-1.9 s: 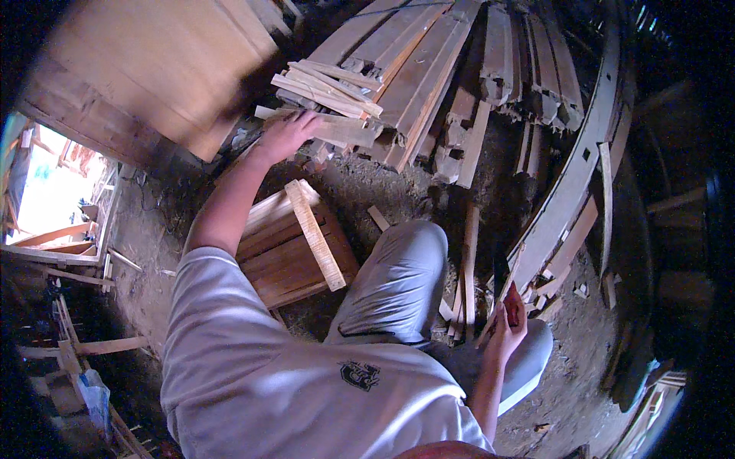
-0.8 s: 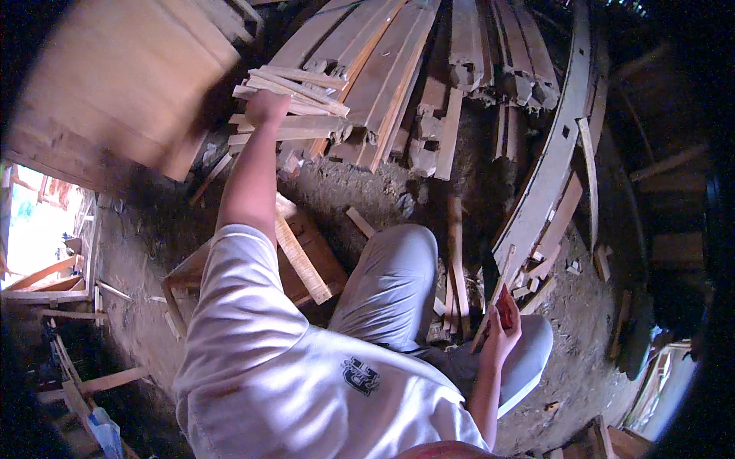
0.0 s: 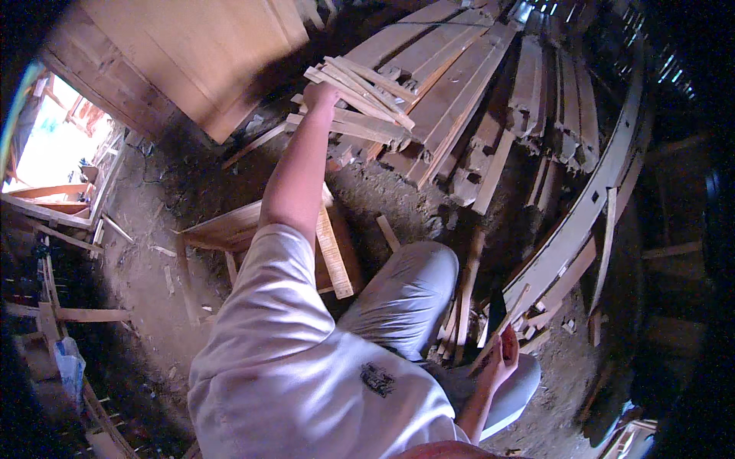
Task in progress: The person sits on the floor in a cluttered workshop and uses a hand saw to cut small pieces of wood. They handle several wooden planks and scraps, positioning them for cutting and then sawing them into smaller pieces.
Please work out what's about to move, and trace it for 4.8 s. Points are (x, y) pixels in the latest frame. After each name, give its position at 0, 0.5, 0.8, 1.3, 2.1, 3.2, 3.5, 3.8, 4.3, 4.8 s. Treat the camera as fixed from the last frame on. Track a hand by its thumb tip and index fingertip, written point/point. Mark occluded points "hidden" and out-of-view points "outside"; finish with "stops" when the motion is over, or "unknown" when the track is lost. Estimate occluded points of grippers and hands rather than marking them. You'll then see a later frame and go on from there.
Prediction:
red-handled hand saw: (502, 327) (510, 321) (510, 313) (509, 319) (550, 282) (525, 317) (538, 310) (525, 327) (535, 293) (517, 332)
short flat wooden strip: (502, 326) (500, 322) (505, 308) (511, 313) (510, 263) (493, 250) (491, 244) (492, 258) stops
left hand: (328, 80)/(330, 81) (364, 125)/(359, 125) (484, 282)/(481, 263) (511, 321)/(503, 311) (518, 267)/(512, 260) (500, 248)/(495, 246) (498, 247)/(491, 246) (499, 257)/(495, 253) (496, 275)/(492, 272) (493, 260)/(490, 257)
right hand: (499, 337)/(512, 326) (501, 327)/(513, 317) (497, 325)/(509, 317) (505, 330)/(513, 320) (540, 329)/(555, 313) (517, 360)/(533, 343) (531, 356)/(545, 340) (517, 372)/(531, 353) (524, 325)/(539, 310) (498, 372)/(517, 353)

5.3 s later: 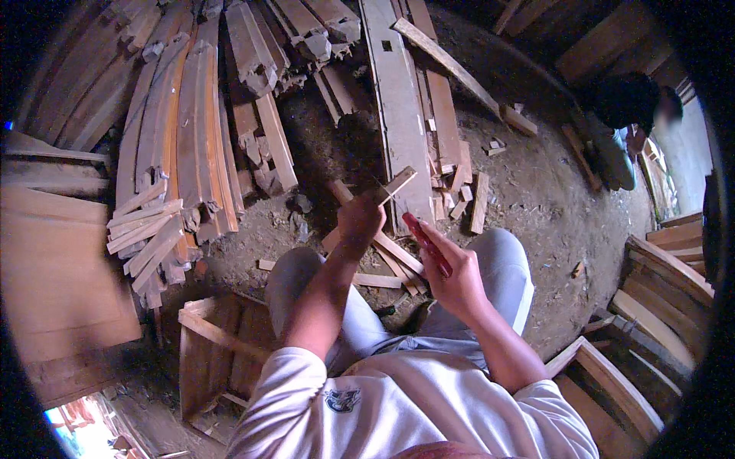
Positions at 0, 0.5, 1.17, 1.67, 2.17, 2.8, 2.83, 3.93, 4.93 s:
red-handled hand saw: (404, 215) (405, 218) (408, 171) (391, 172) (388, 173) (505, 295) (513, 296) (385, 168) (431, 187)
short flat wooden strip: (370, 208) (352, 195) (394, 199) (386, 204) (380, 204) (329, 179) (334, 181) (374, 197) (378, 200)
left hand: (374, 204)/(368, 205) (345, 194)/(342, 198) (410, 203)/(392, 205) (393, 202)/(388, 204) (388, 203)/(386, 203) (338, 176)/(335, 186) (339, 177)/(335, 187) (380, 194)/(376, 194) (380, 192)/(377, 194)
right hand: (426, 251)/(425, 220) (429, 257)/(422, 226) (445, 218)/(446, 188) (426, 212)/(425, 184) (425, 212)/(425, 187) (532, 345)/(536, 317) (538, 347)/(544, 319) (421, 204)/(419, 181) (466, 237)/(467, 211)

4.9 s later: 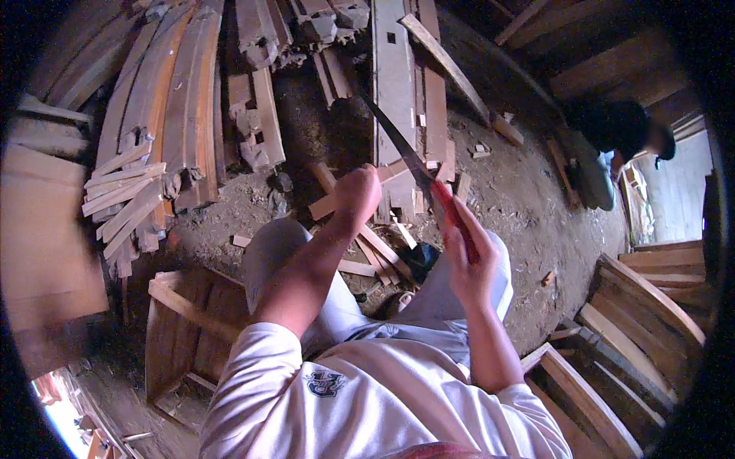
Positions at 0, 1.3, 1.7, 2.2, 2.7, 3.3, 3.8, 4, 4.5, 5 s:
red-handled hand saw: (425, 178) (403, 185) (406, 182) (408, 205) (396, 209) (382, 185) (384, 185) (407, 191) (468, 161) (452, 171)
short flat wooden strip: (365, 187) (374, 191) (381, 202) (361, 190) (339, 181) (347, 185) (351, 198) (377, 202) (433, 176) (406, 182)
left hand: (369, 180)/(366, 181) (376, 187)/(372, 188) (389, 199)/(385, 198) (370, 191)/(363, 188) (341, 174)/(338, 175) (348, 181)/(346, 180) (361, 196)/(360, 196) (383, 199)/(378, 199) (437, 178)/(432, 171) (408, 185)/(402, 182)
right hand: (454, 231)/(457, 206) (421, 224)/(424, 199) (423, 220)/(423, 196) (429, 250)/(428, 223) (421, 258)/(422, 230) (403, 233)/(404, 202) (402, 223)/(404, 198) (422, 235)/(426, 207) (483, 198)/(485, 178) (464, 209)/(469, 191)

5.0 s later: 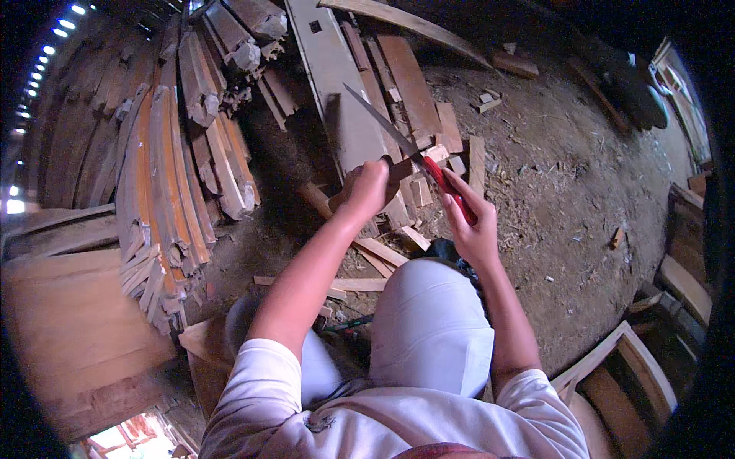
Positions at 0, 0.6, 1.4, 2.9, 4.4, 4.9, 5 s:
red-handled hand saw: (413, 153) (338, 159) (186, 444) hidden (160, 411) (172, 439) (175, 443)
short flat wooden strip: (388, 177) (346, 183) (312, 417) outside outside outside outside
left hand: (391, 180)/(384, 178) (353, 196)/(342, 186) (311, 421)/(305, 406) outside outside outside outside
right hand: (447, 198)/(448, 169) (402, 200)/(400, 163) outside/(199, 446) (215, 441)/(226, 436) (159, 411)/(160, 410) (145, 431)/(146, 430) (142, 429)/(143, 428)

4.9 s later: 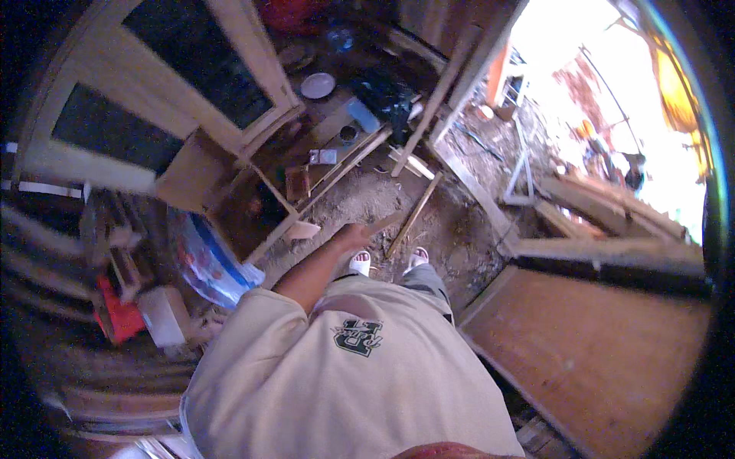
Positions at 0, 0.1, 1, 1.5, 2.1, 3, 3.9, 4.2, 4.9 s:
red-handled hand saw: (415, 353) (417, 344) (426, 243) (353, 304) (330, 390) (237, 369) (238, 392) (240, 390) (223, 350)
short flat wooden strip: (367, 229) (363, 231) (272, 340) (227, 295) (227, 289) (228, 265) (196, 280) (226, 285) (241, 281)
blue-striped printed plastic sack: (210, 262) (210, 262) (210, 262) (210, 262) (210, 262) (207, 252) (182, 237) stops
left hand: (370, 244)/(367, 235) (368, 245)/(364, 238) (283, 345)/(282, 345) (237, 297)/(232, 289) (235, 295)/(236, 287) (227, 273)/(229, 262) (198, 282)/(202, 271) (226, 286)/(232, 279) (236, 283)/(245, 278)
right hand: (473, 334)/(469, 337) (491, 316)/(487, 319) (417, 228)/(421, 230) (352, 299)/(360, 296) (332, 400)/(336, 394) (230, 391)/(242, 386) (232, 408)/(242, 404) (230, 407)/(241, 403) (213, 371)/(227, 367)

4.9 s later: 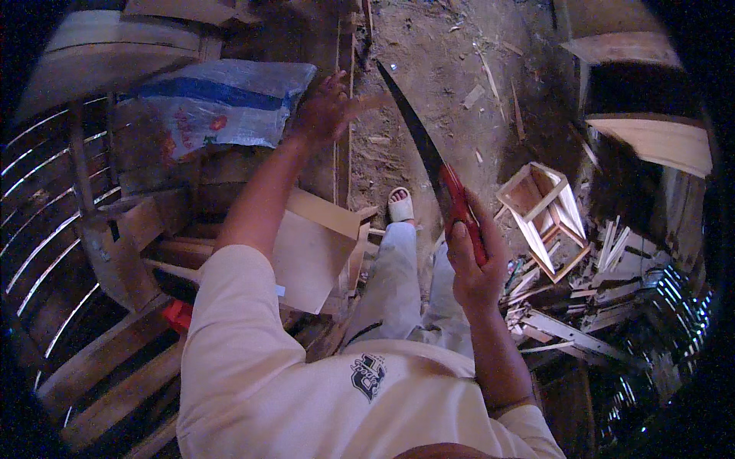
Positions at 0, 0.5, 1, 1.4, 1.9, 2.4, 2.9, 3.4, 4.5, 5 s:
red-handled hand saw: (436, 166) (399, 153) (379, 120) (369, 100) (371, 110) (368, 132) (372, 126) (371, 129) (374, 146) (369, 148)
short flat wooden strip: (347, 108) (334, 117) (339, 116) (352, 119) (360, 127) (361, 123) (362, 125) (361, 123) (362, 125) (356, 121)
left hand: (343, 119)/(349, 97) (348, 119)/(348, 100) (353, 121)/(352, 105) (363, 131)/(361, 114) (362, 140)/(364, 116) (360, 134)/(360, 114) (359, 132)/(359, 114) (358, 131)/(357, 114) (358, 134)/(359, 114) (351, 128)/(357, 112)
right hand: (457, 226)/(468, 193) (429, 211)/(434, 183) (403, 156)/(405, 132) (383, 131)/(392, 113) (378, 146)/(387, 130) (379, 180)/(391, 153) (382, 173)/(394, 151) (382, 175)/(393, 153) (386, 197)/(399, 168) (378, 205)/(393, 174)

